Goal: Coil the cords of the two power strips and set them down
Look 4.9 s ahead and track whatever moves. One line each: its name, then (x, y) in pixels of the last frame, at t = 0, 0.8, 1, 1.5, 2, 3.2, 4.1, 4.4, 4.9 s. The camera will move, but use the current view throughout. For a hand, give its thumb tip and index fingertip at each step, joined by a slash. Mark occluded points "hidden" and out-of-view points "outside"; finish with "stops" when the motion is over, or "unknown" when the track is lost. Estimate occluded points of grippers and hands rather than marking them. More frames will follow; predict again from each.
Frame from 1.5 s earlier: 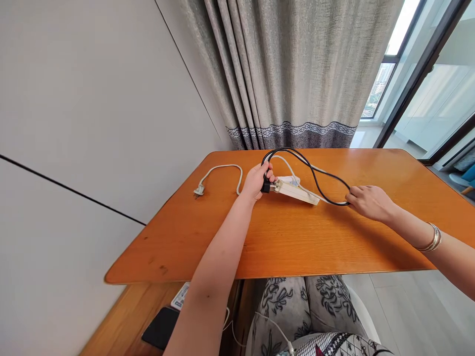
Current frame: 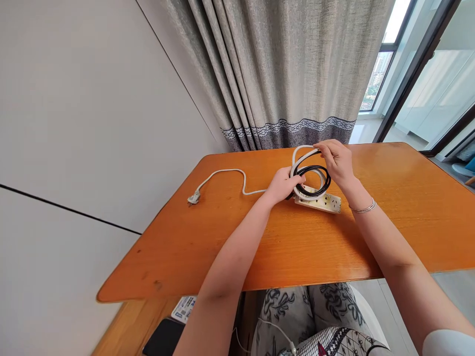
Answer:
cream power strip with black cord: (319, 202) (318, 202) (319, 204) (319, 209) (321, 211) (328, 213) (334, 216) (339, 213) (341, 216)
white power strip with white cord: hidden hidden hidden hidden hidden (299, 190) (298, 206) (303, 198) (308, 197)
left hand: (303, 180)/(302, 181) (295, 169)/(289, 158) (306, 174)/(302, 169) (307, 181)/(303, 183) (311, 170)/(310, 171) (309, 202)/(304, 142) (299, 192)/(316, 173) (298, 175)/(309, 164) (256, 193)/(254, 185)
right hand: (319, 145)/(312, 151) (302, 162)/(308, 169) (303, 162)/(309, 169) (300, 165)/(305, 159) (304, 166)/(300, 159) (317, 152)/(313, 161) (354, 130)/(328, 154) (357, 125)/(337, 144) (344, 150)/(319, 156)

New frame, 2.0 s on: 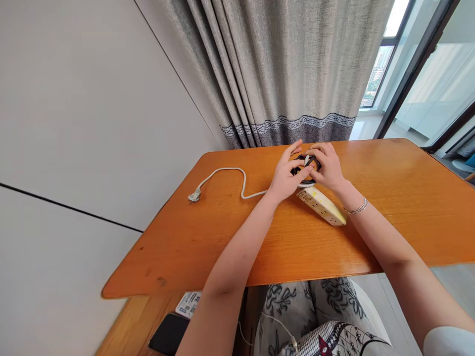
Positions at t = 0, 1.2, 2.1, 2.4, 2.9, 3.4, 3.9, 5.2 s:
cream power strip with black cord: (322, 207) (330, 208) (336, 211) (341, 209) (344, 211) (340, 214) (348, 209) (318, 213)
white power strip with white cord: hidden (301, 186) (300, 202) (305, 193) (309, 194) (309, 194) (315, 193) (296, 198)
left hand: (313, 166)/(312, 167) (311, 198)/(305, 137) (301, 188)/(317, 169) (299, 171)/(310, 160) (257, 190)/(254, 182) (281, 165)/(285, 156) (318, 205)/(322, 167) (298, 182)/(309, 184)
right hand: (306, 162)/(301, 155) (319, 147)/(315, 157) (357, 123)/(329, 149) (360, 118)/(339, 139) (347, 144)/(321, 152) (310, 160)/(306, 151) (330, 128)/(331, 135) (329, 150)/(333, 163)

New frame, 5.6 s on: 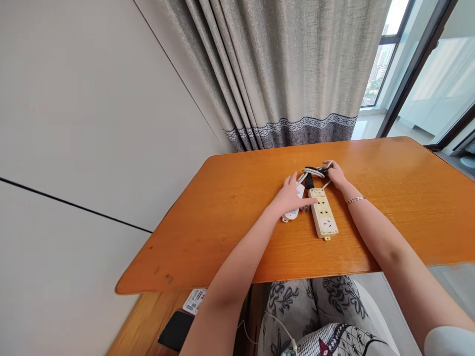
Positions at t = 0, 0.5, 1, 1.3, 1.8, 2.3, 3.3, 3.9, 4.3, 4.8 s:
cream power strip with black cord: (323, 213) (327, 217) (308, 210) (282, 200) (262, 190) (264, 190) (224, 190) (220, 190) stops
white power strip with white cord: (295, 202) (290, 202) (278, 195) (257, 183) (236, 184) (240, 186) (201, 190) (196, 193) stops
left hand: (317, 201)/(297, 173) (332, 215)/(329, 195) (317, 214)/(313, 203) (289, 193)/(287, 187) (268, 185)/(242, 173) (273, 188)/(247, 178) (235, 185)/(206, 185) (269, 179)/(258, 167) (292, 186)/(287, 177) (292, 187)/(287, 177)
right hand: (323, 166)/(323, 163) (332, 168)/(333, 161) (331, 169)/(329, 164) (330, 171)/(326, 168) (326, 174)/(321, 172) stops

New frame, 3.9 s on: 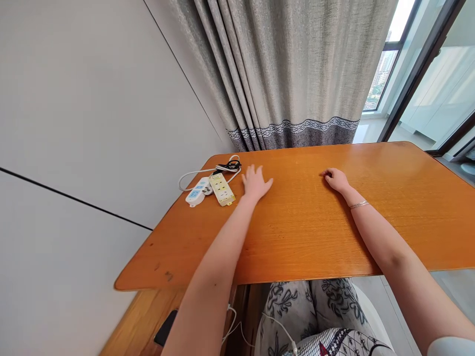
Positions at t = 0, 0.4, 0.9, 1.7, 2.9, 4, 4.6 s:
cream power strip with black cord: (222, 189) (222, 189) (222, 189) (222, 189) hidden (263, 198) (255, 204)
white power strip with white cord: (198, 191) (198, 191) (198, 191) (198, 191) hidden (269, 178) (265, 181)
left hand: (271, 179)/(260, 167) (293, 187)/(289, 178) (293, 188)/(289, 178) (293, 189)/(290, 181) unknown
right hand: (327, 177)/(321, 175) (327, 177)/(320, 176) (327, 177)/(320, 176) (327, 178)/(321, 177) (327, 177)/(320, 177) (308, 174)/(306, 155) (303, 174)/(298, 169)

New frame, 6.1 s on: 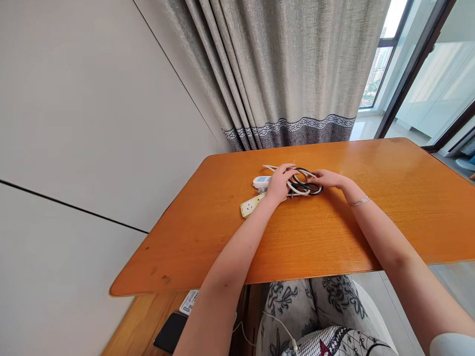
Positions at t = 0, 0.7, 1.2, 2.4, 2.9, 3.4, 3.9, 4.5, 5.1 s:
cream power strip with black cord: (252, 205) (253, 207) (241, 207) (255, 196) (257, 198) (253, 198) (257, 191) (259, 191) (261, 192)
white power strip with white cord: (262, 183) (267, 184) (269, 182) (273, 179) stops
left hand: (290, 177)/(300, 174) (303, 188)/(305, 182) (279, 172)/(279, 172) (265, 156)/(261, 157) (270, 166)/(273, 161) (260, 148)/(262, 155) (194, 127)/(209, 142) (230, 130)/(237, 147) (233, 128)/(238, 147)
right hand: (307, 181)/(306, 182) (337, 139)/(339, 149) (356, 135)/(357, 135) (348, 144)/(347, 141) (376, 127)/(374, 123) (338, 152)/(337, 154) (343, 146)/(346, 156) (361, 115)/(342, 123) (325, 135)/(313, 144)

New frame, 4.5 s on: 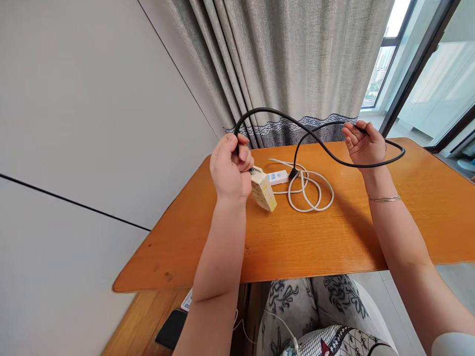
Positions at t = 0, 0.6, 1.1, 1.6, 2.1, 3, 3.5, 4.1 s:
cream power strip with black cord: (262, 190) (264, 191) (269, 194) (268, 194) (265, 191) (264, 186) (298, 208) (300, 215)
left hand: (234, 128)/(241, 145) (237, 126)/(242, 145) (239, 127)/(247, 143) (238, 130)/(244, 143) (245, 132)/(248, 144) (239, 123)/(245, 136) (307, 155)/(300, 164) (308, 156)/(305, 174)
right hand: (364, 115)/(345, 123) (328, 135)/(316, 144) (406, 109)/(386, 109) (422, 111)/(433, 95) (351, 175)/(341, 158) (312, 171)/(308, 170) (304, 172)/(302, 156) (321, 153)/(311, 147)

